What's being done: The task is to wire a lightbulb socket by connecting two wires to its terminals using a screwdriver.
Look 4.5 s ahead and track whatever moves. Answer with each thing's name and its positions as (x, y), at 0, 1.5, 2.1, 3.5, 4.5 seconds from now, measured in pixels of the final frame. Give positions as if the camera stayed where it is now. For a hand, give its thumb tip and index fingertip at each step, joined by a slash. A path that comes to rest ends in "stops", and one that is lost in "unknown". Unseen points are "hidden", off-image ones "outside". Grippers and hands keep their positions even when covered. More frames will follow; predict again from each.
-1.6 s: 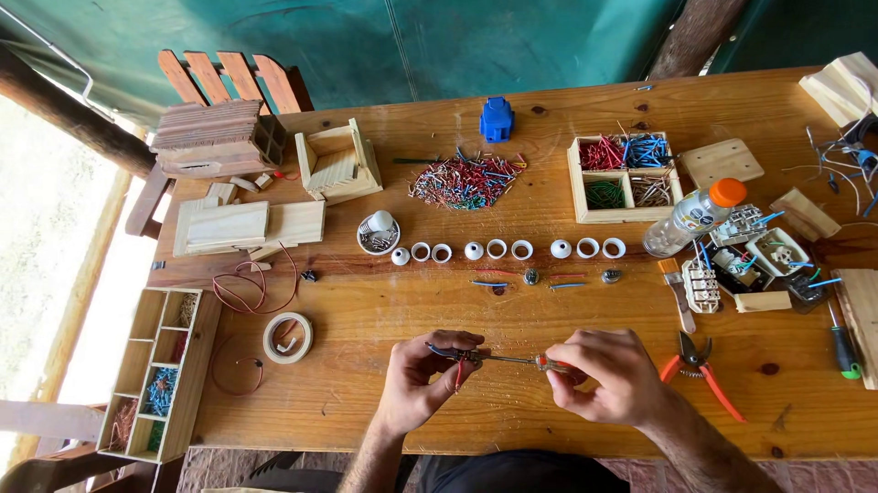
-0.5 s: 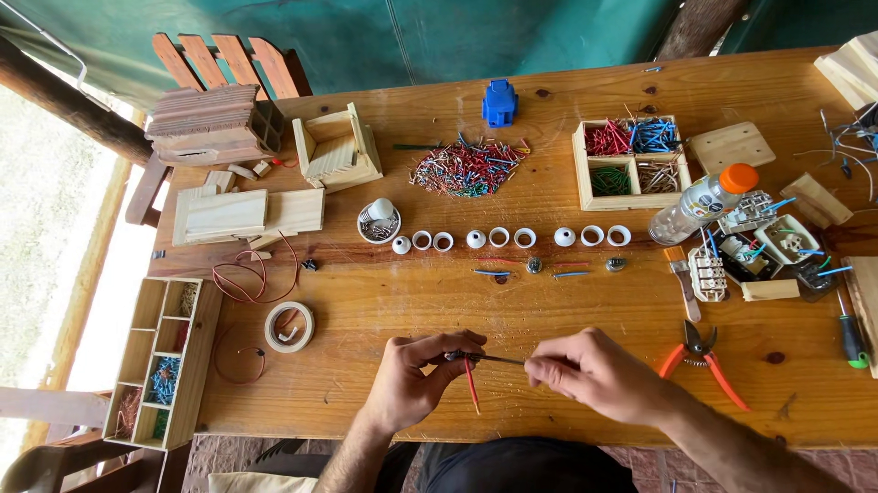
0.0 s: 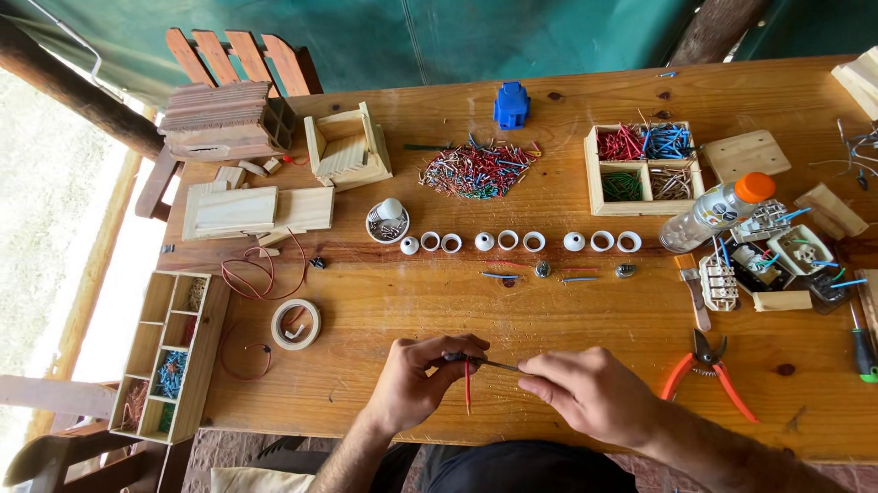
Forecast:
small red-handled screwdriver: (521, 370) (518, 382) (499, 381) (481, 364) (472, 364)
left hand: (473, 363)/(480, 354) (449, 352)/(469, 341) (442, 355)/(456, 346) (447, 351)/(455, 343) (447, 358)/(454, 355)
right hand: (523, 389)/(521, 374) (513, 396)/(518, 379) (499, 394)/(506, 393) (513, 382)/(475, 361) (496, 388)/(474, 366)

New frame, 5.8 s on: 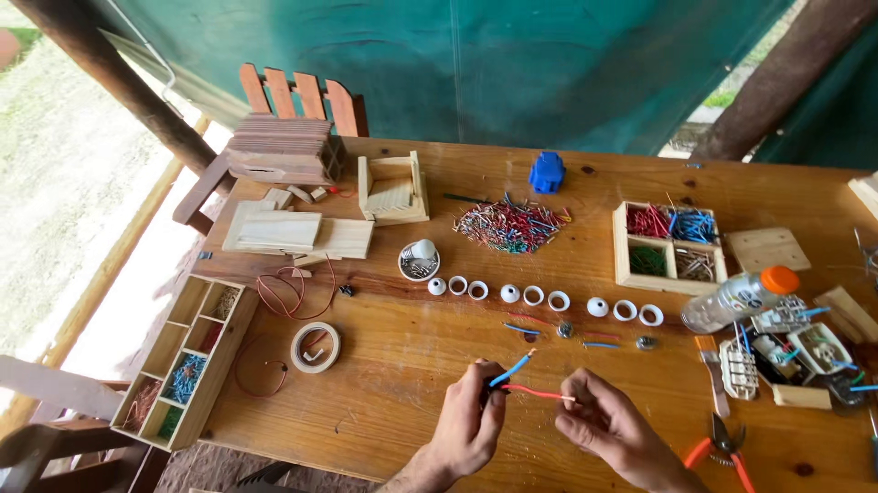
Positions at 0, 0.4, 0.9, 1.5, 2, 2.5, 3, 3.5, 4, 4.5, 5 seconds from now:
small red-handled screwdriver: hidden (579, 388) (602, 381) (618, 356) (575, 366) (580, 369) (568, 375) (573, 384) (575, 382) (580, 390) (580, 390)
metal bulb socket with red and blue wires: (487, 388) (490, 395) (485, 398) (468, 388) (458, 389) (463, 382) (460, 365) (470, 357) (487, 359) (514, 361) (515, 356)
left hand: (499, 391)/(503, 383) (506, 394)/(502, 391) (501, 399)/(496, 396) (484, 387)/(479, 384) (475, 389)/(472, 387) (483, 391)/(475, 375) (476, 379)/(472, 356) (479, 373)/(473, 353) (492, 376)/(485, 352) (512, 396)/(491, 367) (492, 388)/(505, 398)
right hand: (556, 419)/(572, 414) (545, 391)/(539, 383) (553, 384)/(549, 385) (567, 352)/(563, 324) (534, 377)/(537, 379) (540, 378)/(542, 379) (541, 385)/(541, 377) (570, 393)/(568, 376) (547, 376)/(552, 356) (511, 368)/(506, 353) (515, 358)/(510, 351)

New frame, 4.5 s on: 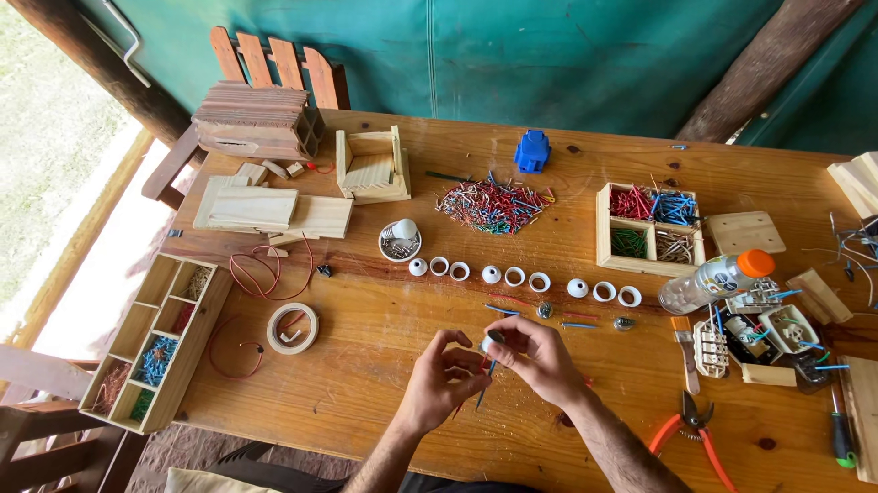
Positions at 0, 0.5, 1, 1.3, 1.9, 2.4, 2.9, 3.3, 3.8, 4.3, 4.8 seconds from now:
metal bulb socket with red and blue wires: (492, 344) (494, 338) (496, 368) (490, 373) (418, 337) (420, 320) (455, 331) (467, 344) (470, 347) (459, 354) (419, 358)
left hand: (490, 378)/(470, 350) (470, 370)/(483, 380) (458, 381)/(467, 381) (458, 395)/(457, 401) (392, 363)/(407, 376) (416, 363)/(430, 358) (446, 380)/(458, 380) (451, 397)/(461, 399) (457, 401)/(465, 405) (451, 361)/(457, 317) (420, 371)/(432, 351)
right hand: (489, 350)/(485, 335) (493, 341)/(489, 333) (493, 376)/(487, 363) (487, 382)/(481, 352) (478, 345)/(475, 316) (476, 368)/(478, 369) (458, 365)/(446, 354) (468, 371)/(456, 370) (472, 374)/(463, 375) (461, 377)/(450, 377) (433, 367)/(435, 363)

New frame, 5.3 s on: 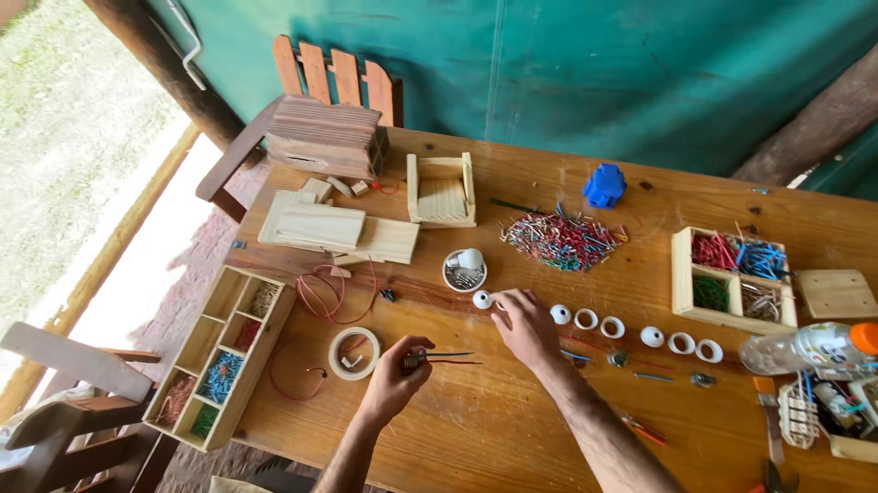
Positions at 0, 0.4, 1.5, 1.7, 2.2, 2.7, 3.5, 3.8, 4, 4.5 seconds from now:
metal bulb socket with red and blue wires: (414, 360) (397, 358) (420, 378) (427, 391) (431, 394) (432, 388) (432, 380) (422, 375) (424, 374) (451, 383)
white plastic socket cap: (481, 299) (475, 307) (494, 366) (492, 369) (487, 372) (487, 375) (470, 371) (471, 378) (469, 377) (483, 386)
left hand: (426, 368)/(434, 352) (423, 361)/(417, 352) (445, 378)/(445, 376) (446, 385)/(454, 381) (446, 393)/(458, 386) (445, 388)/(458, 382) (442, 382)/(451, 374) (442, 379)/(443, 379) (446, 372)/(446, 368) (451, 398)/(454, 373)
right hand: (495, 315)/(492, 298) (471, 317)/(471, 300) (508, 372)/(497, 355) (505, 372)/(495, 359) (499, 374)/(490, 363) (499, 377)/(492, 363) (483, 370)/(476, 369) (480, 385)/(475, 375) (475, 389)/(475, 379) (488, 400)/(493, 387)

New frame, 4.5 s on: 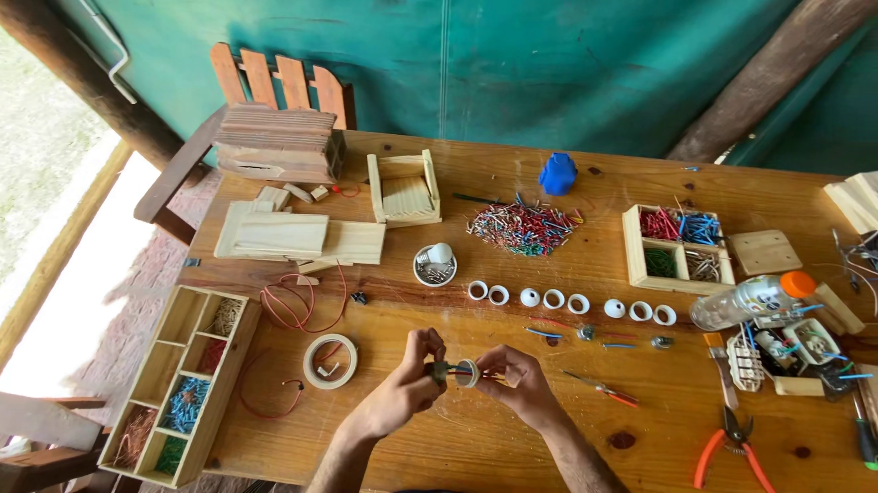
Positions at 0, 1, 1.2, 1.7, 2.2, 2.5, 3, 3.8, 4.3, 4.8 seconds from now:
metal bulb socket with red and blue wires: (436, 371) (480, 391) (481, 399) (467, 404) (464, 401) (464, 402) (459, 390) (462, 371) (465, 379) (469, 384)
white plastic socket cap: (466, 373) (488, 386) (487, 388) (489, 396) (485, 395) (484, 397) (481, 386) (479, 371) (481, 379) (485, 382)
left hand: (438, 386)/(438, 361) (494, 410)/(492, 381) (498, 428)/(489, 388) (493, 441)/(469, 388) (499, 431)/(472, 390) (500, 431)/(476, 393) (495, 422)/(465, 384) (465, 385)/(471, 355) (472, 387)/(475, 356) (480, 395)/(480, 359)
right hand: (473, 384)/(477, 372) (485, 397)/(488, 373) (482, 395)/(486, 372) (486, 418)/(484, 376) (476, 410)/(483, 375) (475, 411)/(480, 373) (472, 400)/(480, 371) (472, 387)/(479, 362) (472, 394)/(479, 369) (481, 395)/(485, 371)

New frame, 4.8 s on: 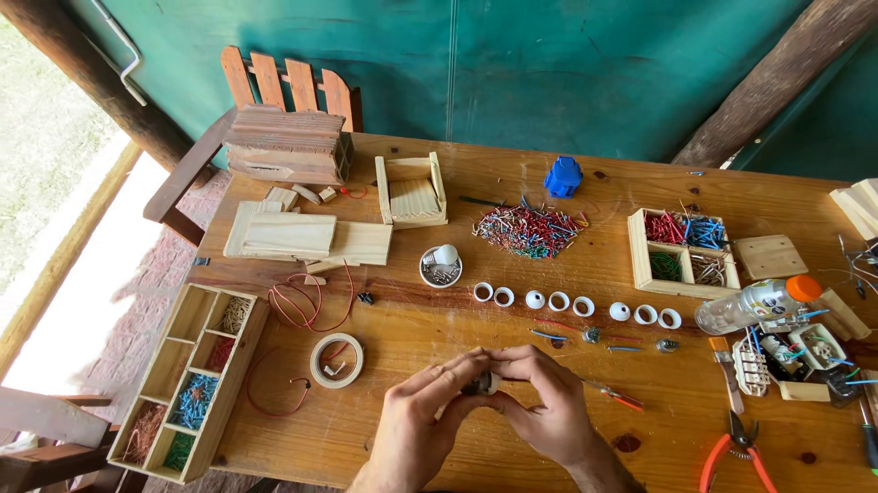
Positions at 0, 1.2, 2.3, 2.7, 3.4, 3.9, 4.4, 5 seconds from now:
metal bulb socket with red and blue wires: (475, 383) (492, 386) (501, 389) (501, 386) (504, 380) (503, 385) (496, 365) (490, 366)
white plastic socket cap: (490, 382) (487, 370) (472, 387) (477, 383) (483, 380) (484, 385) (479, 370) (476, 368)
left hand: (485, 394)/(486, 359) (497, 410)/(487, 352) (486, 418)/(476, 375) (487, 404)/(480, 368) (497, 403)/(486, 354) (491, 406)/(490, 359) (496, 389)/(480, 339) (490, 384)/(479, 343)
right hand: (487, 394)/(491, 371) (507, 396)/(491, 353) (499, 405)/(495, 372) (495, 402)/(498, 368) (497, 396)/(497, 363) (491, 405)/(495, 371) (504, 376)/(495, 352) (498, 376)/(494, 357)

